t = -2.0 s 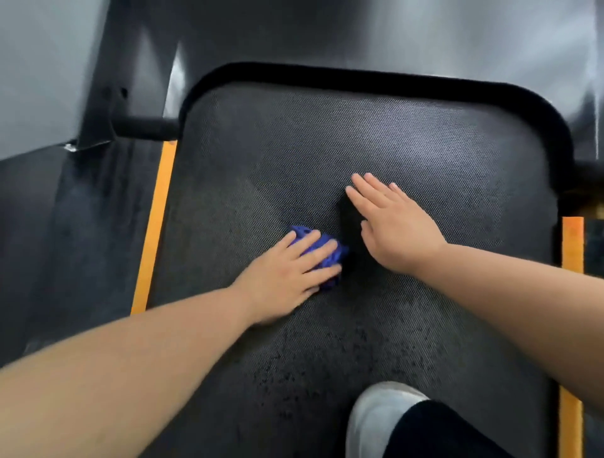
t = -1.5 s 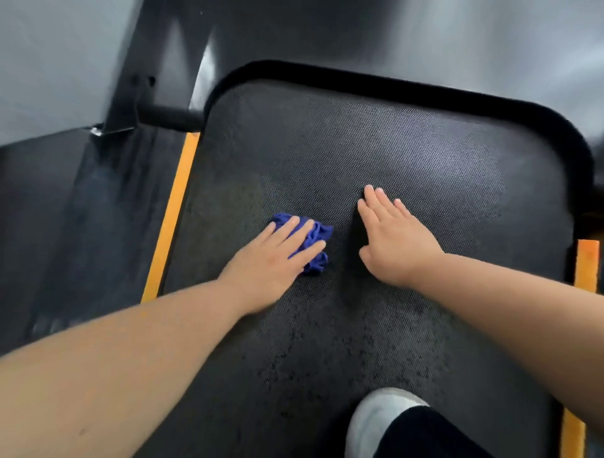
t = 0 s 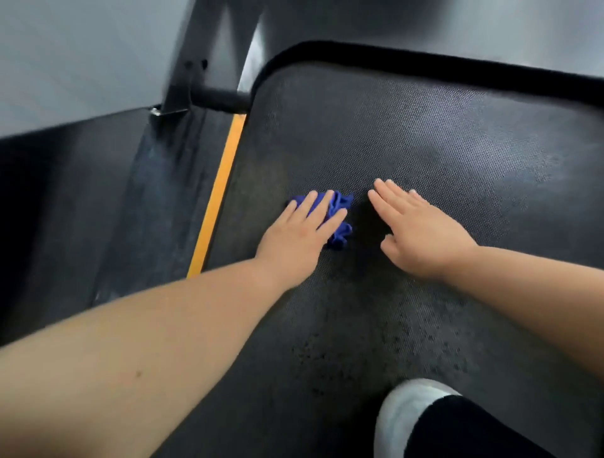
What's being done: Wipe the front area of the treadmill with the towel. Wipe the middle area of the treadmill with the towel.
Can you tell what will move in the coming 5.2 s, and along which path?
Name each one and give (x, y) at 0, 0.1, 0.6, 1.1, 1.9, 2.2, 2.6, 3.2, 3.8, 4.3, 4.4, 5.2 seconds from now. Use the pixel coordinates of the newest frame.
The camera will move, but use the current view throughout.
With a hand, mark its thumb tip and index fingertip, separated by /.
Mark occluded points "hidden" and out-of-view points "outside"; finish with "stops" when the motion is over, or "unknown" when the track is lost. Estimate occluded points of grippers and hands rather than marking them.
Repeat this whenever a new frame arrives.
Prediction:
blue towel: (323, 218) (318, 171) (297, 174) (264, 215) (288, 144) (260, 161) (258, 187) (263, 150) (246, 177) (233, 216) (232, 223) (255, 191)
left hand: (317, 236)/(339, 201) (315, 191)/(335, 151) (215, 212)/(203, 166) (212, 214)/(201, 168) (205, 234)/(205, 169) (207, 231)/(204, 167) (208, 232)/(204, 168) (202, 237)/(202, 168) (203, 237)/(205, 169) (197, 239)/(206, 170) (195, 239)/(207, 169) (192, 295)/(183, 230)
right hand: (385, 233)/(373, 185) (381, 216)/(367, 176) (280, 200)/(278, 178) (261, 234)/(248, 215) (258, 139)/(256, 122) (254, 167)/(243, 155) (244, 195)/(236, 179) (270, 161)/(256, 141) (245, 188)/(236, 170) (232, 225)/(217, 208) (240, 227)/(219, 212) (262, 202)/(248, 183)

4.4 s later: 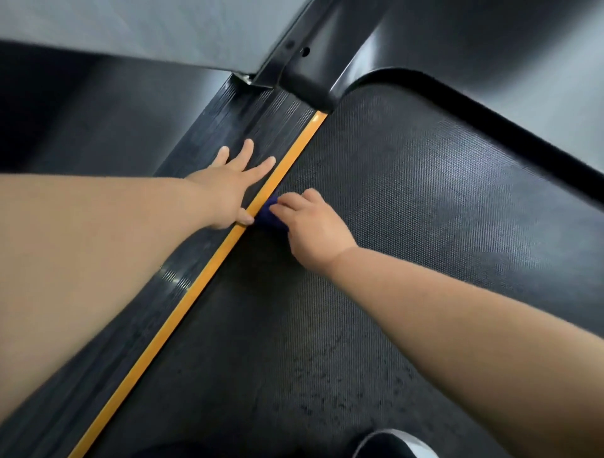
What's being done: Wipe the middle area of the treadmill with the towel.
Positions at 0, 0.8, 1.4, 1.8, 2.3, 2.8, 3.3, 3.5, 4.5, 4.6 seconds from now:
blue towel: (280, 215) (312, 193) (261, 244) (259, 256) (239, 277) (247, 269) (319, 254) (343, 253) (342, 288) (294, 323)
left hand: (233, 217)/(273, 154) (212, 272)/(228, 205) (213, 272)/(228, 204) (211, 270)/(227, 202) (208, 277)/(220, 210) (201, 286)/(216, 221) (208, 296)/(224, 227) (248, 337)/(260, 266) (271, 362)/(277, 278) (273, 362)/(276, 277)
right hand: (288, 222)/(270, 199) (316, 206)/(307, 182) (270, 245)/(250, 223) (267, 265)/(242, 240) (238, 289)/(228, 261) (256, 273)/(242, 250) (331, 263)/(315, 236) (336, 267)/(342, 245) (337, 299)/(349, 282) (282, 334)/(295, 315)

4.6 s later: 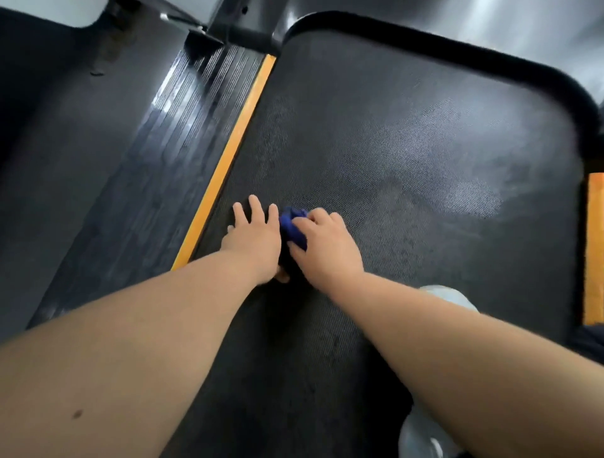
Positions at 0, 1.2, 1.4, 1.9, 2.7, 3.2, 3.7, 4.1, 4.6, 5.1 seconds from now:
blue towel: (298, 229) (367, 241) (348, 248) (377, 221) (418, 199) (448, 192) (471, 217) (473, 239) (480, 284) (554, 296)
left hand: (289, 277)/(271, 200) (396, 283)/(389, 214) (346, 277)/(379, 243) (378, 248)/(392, 237) (418, 212)/(438, 192) (435, 209)/(465, 188) (458, 231)/(487, 216) (462, 248)/(495, 238) (430, 237)/(460, 186) (427, 305)/(449, 217)
right hand: (290, 239)/(297, 224) (425, 239)/(412, 202) (437, 280)/(440, 223) (438, 293)/(440, 224) (468, 335)/(525, 284) (468, 338)/(522, 284) (467, 337)/(522, 282) (466, 336)/(524, 283) (533, 306)/(543, 269) (528, 292)/(529, 272)

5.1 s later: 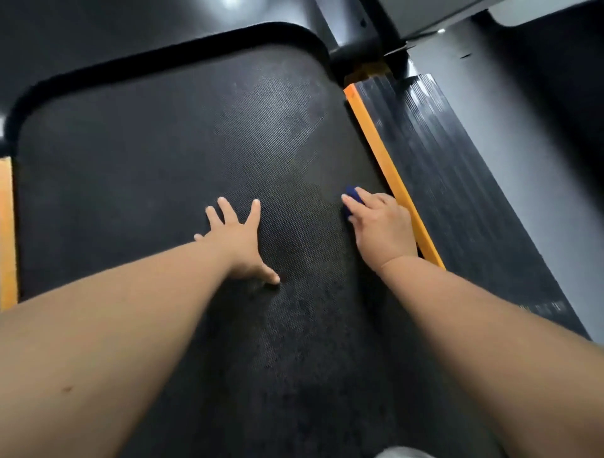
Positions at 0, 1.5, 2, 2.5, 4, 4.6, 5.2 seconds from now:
blue towel: (362, 207) (354, 184) (337, 184) (328, 176) (335, 110) (348, 136) (368, 201)
left hand: (281, 283)/(256, 195) (275, 264)/(273, 177) (265, 234)/(262, 178) (267, 232)/(270, 173) (294, 237)/(297, 163) (294, 236)/(288, 157) (321, 299)/(305, 222)
right hand: (351, 214)/(343, 198) (346, 183)/(336, 182) (335, 188)/(323, 183) (324, 184)/(315, 175) (334, 110)/(325, 98) (347, 143)/(340, 130) (376, 219)/(357, 193)

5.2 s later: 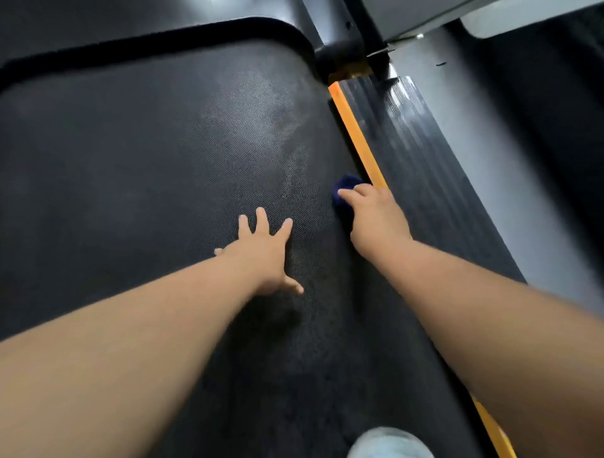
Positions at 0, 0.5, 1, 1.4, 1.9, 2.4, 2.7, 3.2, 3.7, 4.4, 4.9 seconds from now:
blue towel: (352, 195) (361, 289) (357, 270) (378, 278) (347, 276) (335, 272) (317, 239) (294, 245) (269, 285) (268, 299) (247, 295)
left hand: (306, 290)/(290, 216) (318, 311)/(305, 221) (311, 307)/(309, 214) (312, 354)/(288, 272) (307, 351)/(286, 269) (304, 350)/(284, 268) (290, 358)/(229, 305) (261, 365)/(195, 314) (260, 363)/(196, 311) (284, 304)/(271, 289) (261, 306)/(252, 280)
right hand: (359, 213)/(341, 188) (365, 313)/(346, 270) (362, 283)/(345, 264) (391, 293)/(371, 277) (358, 288)/(340, 282) (343, 278)/(326, 273) (324, 243)/(306, 235) (297, 251)/(284, 244) (275, 290)/(258, 283) (336, 275)/(322, 245) (336, 273)/(323, 243)

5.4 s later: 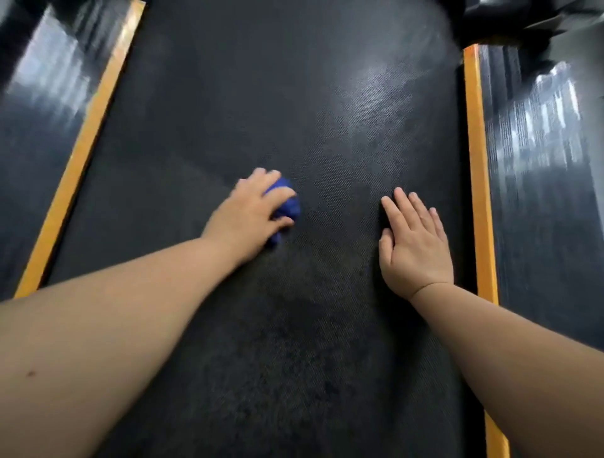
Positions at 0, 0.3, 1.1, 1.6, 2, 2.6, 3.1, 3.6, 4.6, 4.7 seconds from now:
blue towel: (277, 207) (265, 198) (205, 165) (197, 158) (200, 173) (210, 171) (204, 198) (183, 203) (163, 167) (178, 126)
left hand: (288, 217)/(285, 192) (287, 203)/(276, 191) (217, 161)/(213, 144) (207, 165)/(204, 150) (206, 173)/(206, 158) (223, 180)/(219, 171) (212, 206)/(210, 191) (116, 226)/(99, 154) (125, 250)/(98, 166) (124, 249)/(91, 164)
right hand: (386, 230)/(386, 197) (330, 199)/(336, 173) (303, 196)/(310, 167) (301, 197)/(309, 166) (300, 197)/(310, 168) (300, 197)/(310, 168) (300, 198)/(309, 168) (172, 217)/(181, 176) (171, 167)/(152, 159) (179, 133)/(170, 120)

